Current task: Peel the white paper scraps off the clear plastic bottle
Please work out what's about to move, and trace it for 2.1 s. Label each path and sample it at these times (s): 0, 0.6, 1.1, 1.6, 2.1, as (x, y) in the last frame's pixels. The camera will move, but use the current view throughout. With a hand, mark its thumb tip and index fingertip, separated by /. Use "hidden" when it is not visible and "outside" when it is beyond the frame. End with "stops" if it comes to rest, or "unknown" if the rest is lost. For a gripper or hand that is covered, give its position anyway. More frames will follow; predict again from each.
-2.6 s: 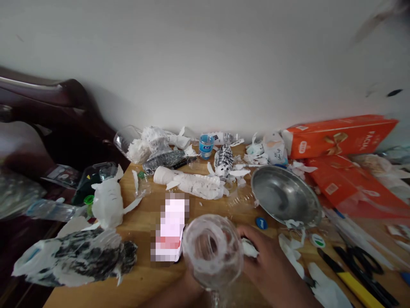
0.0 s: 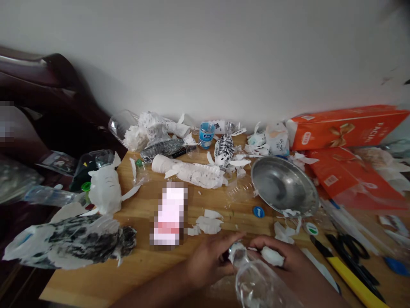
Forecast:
clear plastic bottle with red neck ring: (258, 282) (245, 284) (208, 221) (225, 202) (226, 186)
crumpled white paper wad: (272, 256) (267, 259) (287, 292) outside outside
left hand: (245, 273)/(246, 235) (247, 270)/(249, 246) (241, 264)/(234, 267) (244, 262)/(233, 266) (236, 256)/(220, 267)
right hand: (247, 249)/(249, 259) (250, 260)/(236, 250) unknown

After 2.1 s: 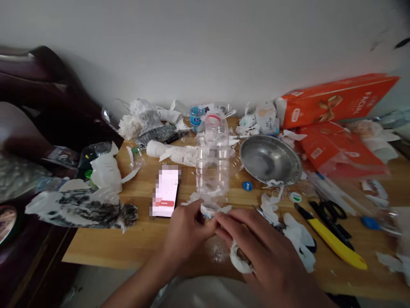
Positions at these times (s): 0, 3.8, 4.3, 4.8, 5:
clear plastic bottle with red neck ring: (213, 163) (191, 212) (187, 209) (183, 164) (207, 136)
brush with white-wrapped handle: hidden hidden (290, 205) (338, 157) (311, 152)
left hand: (218, 215)/(204, 225) (177, 250)/(162, 227) (173, 236)/(170, 232) (177, 200)/(186, 199) (192, 166)/(197, 168)

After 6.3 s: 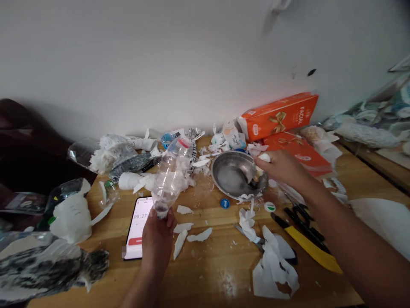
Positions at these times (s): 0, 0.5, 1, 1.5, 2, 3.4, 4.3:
clear plastic bottle with red neck ring: (172, 175) (182, 168) (210, 141) (218, 143) (222, 142) (216, 137) (208, 120)
brush with white-wrapped handle: (259, 167) (267, 165) (292, 159) (264, 154) (284, 144) (262, 154) (235, 158)
left hand: (156, 205)/(163, 206) (159, 193)/(152, 191) (186, 144)/(181, 154) (204, 149)/(194, 148) (202, 152)/(197, 146) (193, 155)/(198, 147) (182, 130)/(178, 133)
right hand: (253, 158)/(264, 168) (263, 154)/(278, 166) (289, 157)/(288, 152) (261, 152)/(259, 150) (280, 150)/(277, 146) (263, 149)/(260, 144) (233, 156)/(226, 143)

